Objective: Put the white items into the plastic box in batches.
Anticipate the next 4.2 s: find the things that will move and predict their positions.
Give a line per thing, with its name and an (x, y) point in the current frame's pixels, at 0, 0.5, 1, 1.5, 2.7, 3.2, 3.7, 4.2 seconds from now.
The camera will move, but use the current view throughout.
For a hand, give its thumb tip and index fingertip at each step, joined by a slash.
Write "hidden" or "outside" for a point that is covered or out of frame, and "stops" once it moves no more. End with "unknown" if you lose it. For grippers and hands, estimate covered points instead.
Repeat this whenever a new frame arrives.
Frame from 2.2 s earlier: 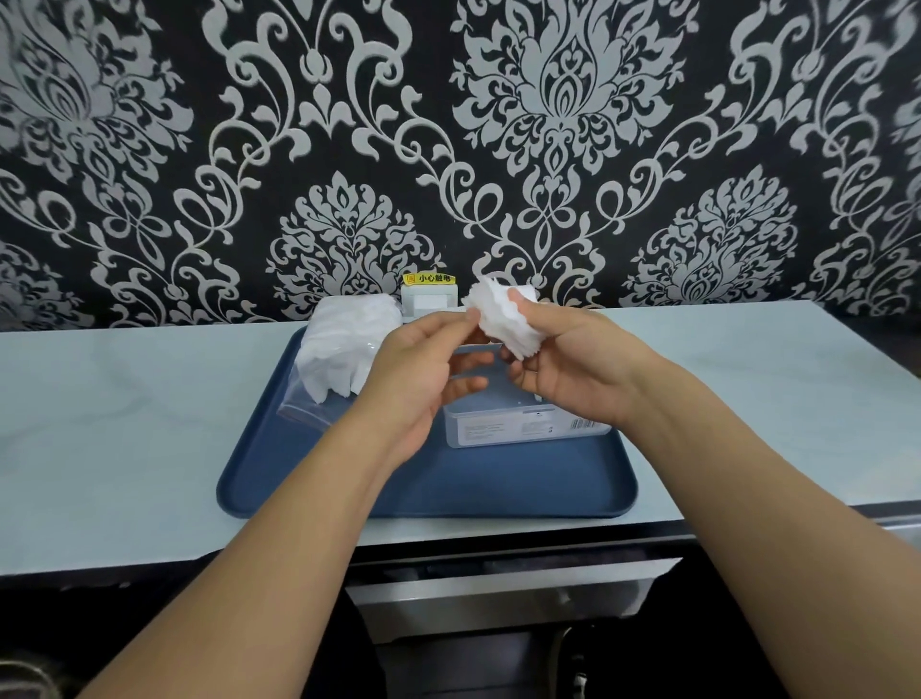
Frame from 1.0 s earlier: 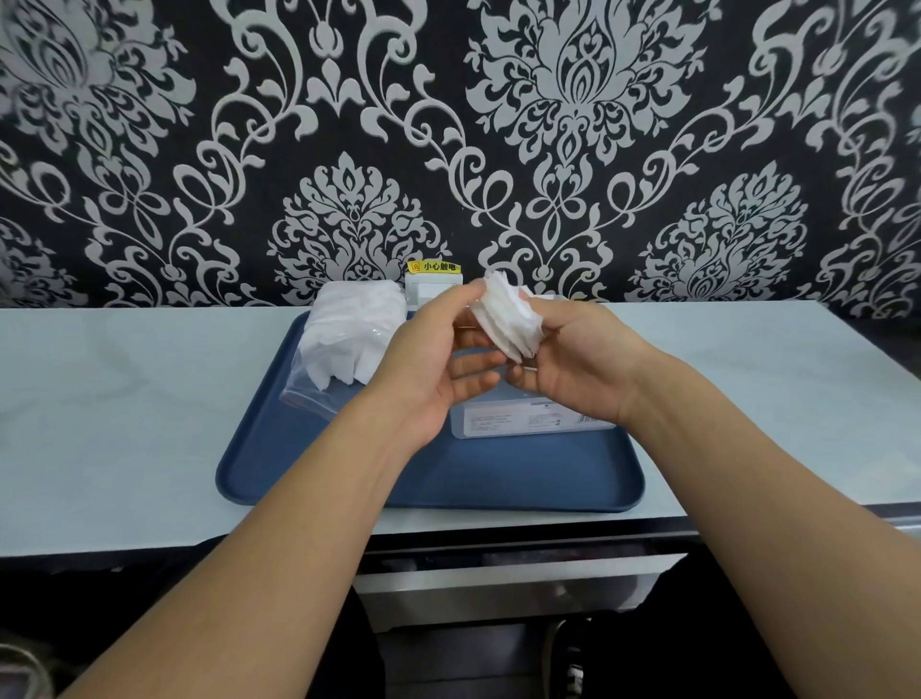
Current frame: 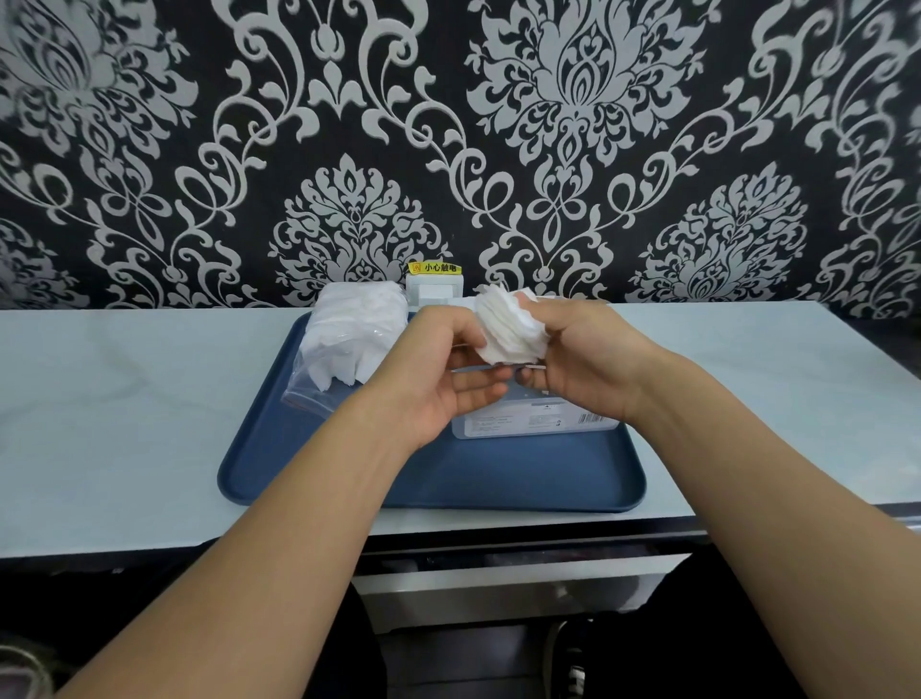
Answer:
stack of white cotton pads: (509, 326) (507, 311) (513, 337) (538, 373) (511, 360) (511, 360) (511, 360) hidden
stack of white cotton pads: hidden hidden hidden hidden (346, 358) (332, 358) (343, 373) (395, 323)
clear zip bag of cotton pads: (347, 343) (347, 343) (347, 343) (347, 343) (348, 337) (336, 335) (342, 334) (333, 356)
left hand: (485, 350)/(505, 337) (503, 303)/(512, 307) (495, 318)/(479, 291) (504, 378)/(529, 361) (313, 375)/(312, 361) (313, 373)/(308, 372) (310, 374)/(322, 338) (306, 358)/(299, 300)
right hand: (508, 300)/(483, 315) (510, 289)/(504, 289) (511, 322)/(536, 294) (536, 338)/(548, 310) (369, 384)/(374, 363) (323, 374)/(329, 356) (315, 397)/(349, 387) (383, 331)/(378, 326)

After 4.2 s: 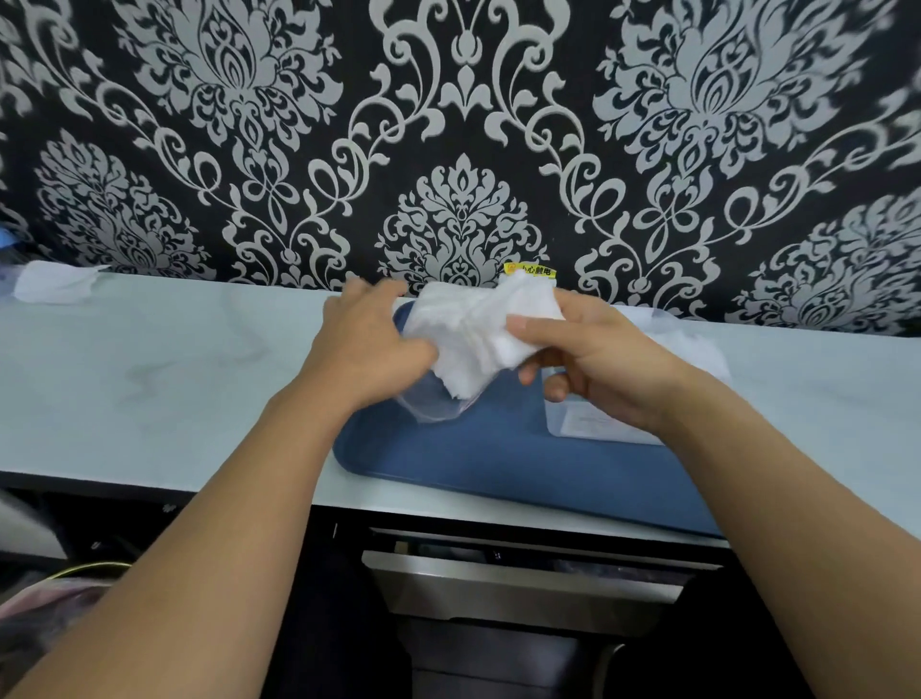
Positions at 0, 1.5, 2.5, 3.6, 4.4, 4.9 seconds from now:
stack of white cotton pads: (515, 320) (625, 304) (625, 311) (610, 313) (602, 383) (591, 369)
left hand: (422, 345)/(416, 291) (587, 328)/(613, 301) (615, 341)/(610, 287) (581, 307)/(551, 270) (581, 382)/(595, 361) (567, 336)/(586, 318)
right hand: (505, 326)/(498, 321) (641, 290)/(619, 311) (627, 298)/(619, 288) (614, 306)/(635, 295) (594, 350)/(585, 348) (571, 327)/(564, 317)

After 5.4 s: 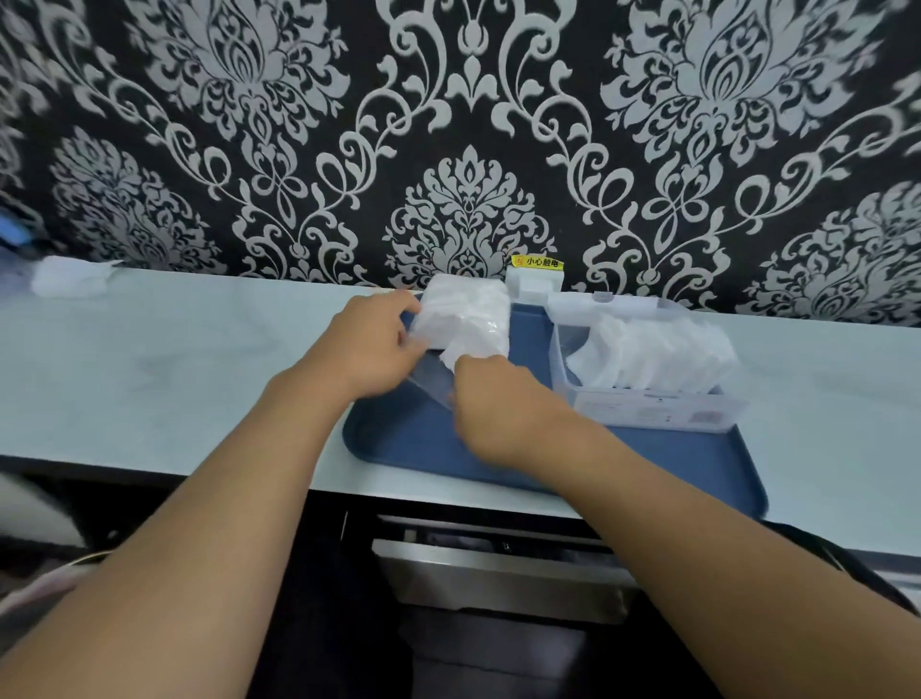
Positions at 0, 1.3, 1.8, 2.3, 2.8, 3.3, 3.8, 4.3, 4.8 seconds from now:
stack of white cotton pads: hidden (476, 351) (473, 341) (533, 300) (587, 302) (595, 307) (589, 317) (596, 312) (590, 321)
clear zip bag of cotton pads: (458, 329) (470, 323) (461, 319) (462, 319) (493, 305) stops
left hand: (423, 345)/(424, 317) (431, 321)/(444, 300) (421, 317)/(433, 300) (449, 307)/(455, 245) (573, 297)/(597, 277) (566, 282)/(593, 291) (560, 299)/(569, 323) (584, 279)/(604, 315) (596, 327)/(597, 309)
right hand: (465, 400)/(463, 392) (501, 356)/(495, 324) (473, 361)/(482, 335) (526, 338)/(548, 297) (603, 330)/(635, 227) (611, 339)/(619, 303) (609, 345)/(616, 313) (609, 313)/(600, 276) (575, 318)/(573, 255)

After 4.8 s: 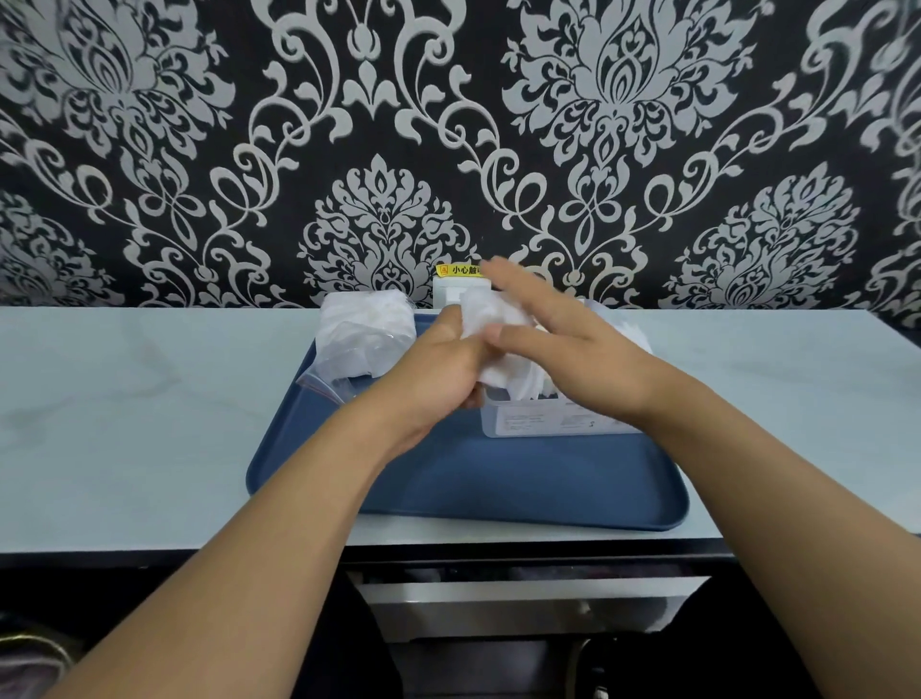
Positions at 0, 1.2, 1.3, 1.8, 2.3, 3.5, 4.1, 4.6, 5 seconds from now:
stack of white cotton pads: (498, 334) (516, 362) (520, 376) (508, 352) (505, 358) (480, 359) (480, 359) (480, 359) hidden
clear zip bag of cotton pads: (360, 343) (360, 343) (360, 343) (360, 343) (360, 343) (360, 343) (339, 336) (357, 336) (364, 344)
left hand: (507, 339)/(510, 319) (497, 373)/(482, 360) (499, 385)/(498, 377) (508, 385)/(488, 358) (497, 386)/(470, 334) (470, 340)/(472, 307) (321, 333)/(324, 307) (331, 360)/(363, 354) (329, 348)/(365, 337)
right hand: (481, 333)/(478, 266) (507, 363)/(534, 351) (515, 354)/(537, 345) (503, 374)/(541, 369) (523, 371)/(547, 362) (493, 325)/(469, 327) (368, 366)/(367, 334) (364, 356)/(366, 318) (386, 372)/(379, 330)

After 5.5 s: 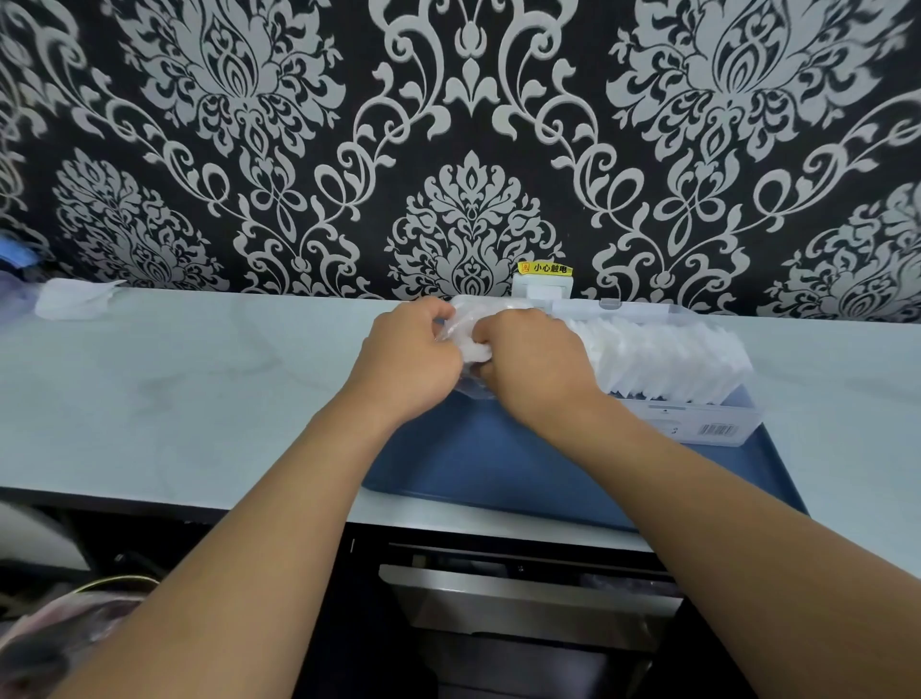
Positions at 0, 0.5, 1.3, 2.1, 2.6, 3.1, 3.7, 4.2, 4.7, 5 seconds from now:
stack of white cotton pads: (473, 342) (554, 293) (730, 297) hidden hidden (746, 382) (746, 382) (746, 382) (746, 382) hidden
stack of white cotton pads: hidden hidden hidden hidden hidden hidden hidden hidden (496, 363) (609, 297)
clear zip bag of cotton pads: (473, 331) (481, 356) (470, 362) (470, 362) (470, 362) (483, 356) (498, 346) (502, 344) (489, 326) (507, 353)
left hand: (448, 343)/(463, 311) (451, 347)/(450, 320) (690, 267)/(652, 252) (676, 413)/(664, 397) (677, 412)/(661, 404) (493, 388)/(506, 300) (462, 323)/(484, 326) (469, 348)/(475, 320) (449, 334)/(454, 318) (465, 340)/(459, 309)
right hand: (488, 361)/(485, 358) (543, 305)/(538, 307) (714, 266)/(712, 290) (740, 370)/(748, 348) (676, 396)/(730, 360) (533, 397)/(526, 418) (540, 375)/(529, 335) (537, 380)/(527, 358) (505, 370)/(488, 355) (601, 309)/(595, 298)

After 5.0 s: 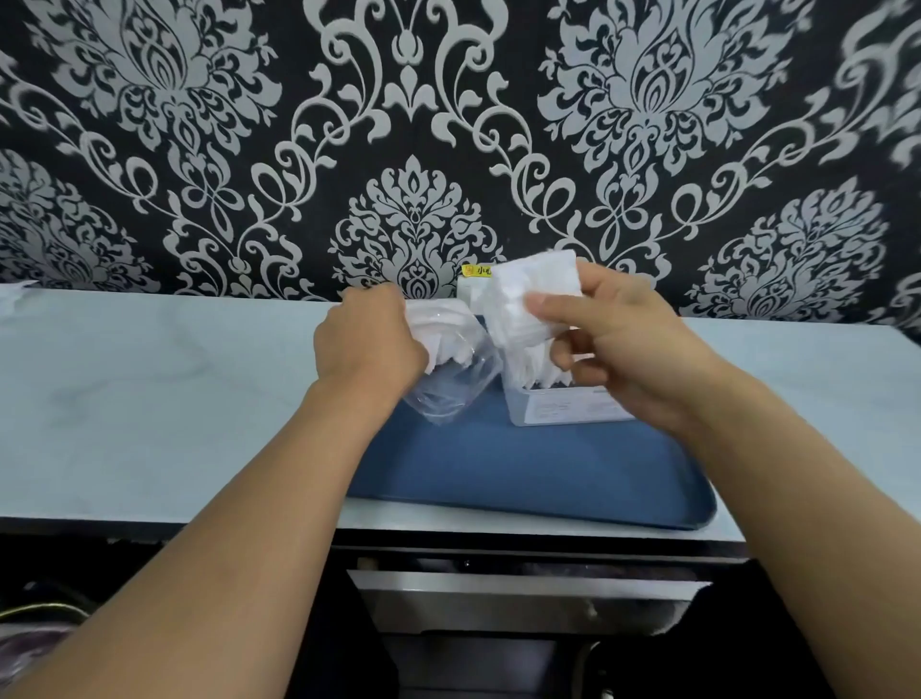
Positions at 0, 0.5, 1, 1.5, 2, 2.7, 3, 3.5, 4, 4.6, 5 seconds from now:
stack of white cotton pads: (532, 297) (627, 345) (644, 378) hidden hidden hidden hidden hidden hidden hidden hidden
clear zip bag of cotton pads: (446, 353) (441, 364) (441, 364) (441, 364) (451, 367) (444, 340) (423, 346) (412, 369) (405, 380) (415, 385) (421, 387)
left hand: (403, 340)/(397, 310) (634, 384)/(608, 320) (637, 410)/(612, 366) (642, 419)/(627, 378) (482, 382)/(481, 303) (422, 379)/(423, 324) (414, 330)/(400, 283) (414, 368)/(415, 347) (387, 379)/(410, 369) (399, 381)/(422, 378) (401, 389)/(437, 352)
right hand: (525, 308)/(520, 298) (618, 344)/(678, 333) (604, 364)/(653, 348) (637, 360)/(652, 339) (511, 376)/(498, 395) (427, 391)/(429, 321) (442, 375)/(438, 319) (471, 391)/(447, 351) (448, 383)/(409, 349) (466, 386)/(444, 359) (456, 394)/(463, 386)

